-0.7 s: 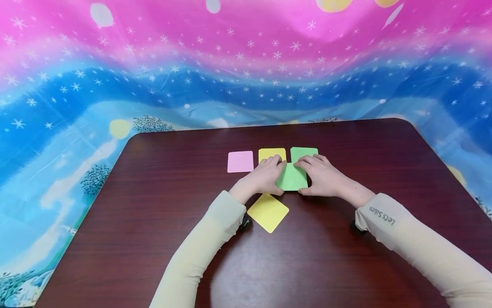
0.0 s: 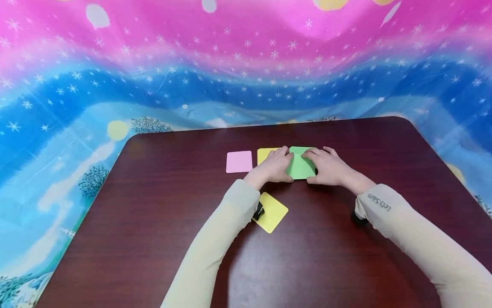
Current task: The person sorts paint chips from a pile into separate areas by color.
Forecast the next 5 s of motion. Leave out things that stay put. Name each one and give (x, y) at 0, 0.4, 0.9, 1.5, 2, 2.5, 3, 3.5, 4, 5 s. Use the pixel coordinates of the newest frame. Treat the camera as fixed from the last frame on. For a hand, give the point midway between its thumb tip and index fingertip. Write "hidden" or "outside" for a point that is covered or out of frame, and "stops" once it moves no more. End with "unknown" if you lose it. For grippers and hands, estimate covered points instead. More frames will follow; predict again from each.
green paint chip: (301, 167) (304, 161) stops
left hand: (297, 168) (301, 163) (303, 159) (302, 161) (299, 161) (289, 164) (280, 170) (272, 176) (266, 189) (262, 211)
right hand: (307, 168) (310, 161) (310, 159) (310, 159) (311, 159) (306, 164) (300, 173) (293, 182) (285, 195) (276, 220)

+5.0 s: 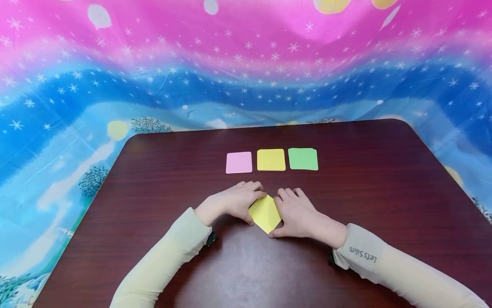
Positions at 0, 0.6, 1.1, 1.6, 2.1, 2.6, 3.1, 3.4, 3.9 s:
yellow paint chip: (266, 213) (264, 212) (264, 209) (265, 210) (264, 209) (267, 204) (272, 183) (273, 173) (273, 162)
left hand: (262, 211) (260, 211) (260, 210) (258, 211) (259, 211) (263, 205) (269, 182) (270, 173) (270, 164)
right hand: (276, 221) (274, 221) (276, 216) (278, 215) (275, 212) (278, 205) (282, 184) (282, 173) (280, 164)

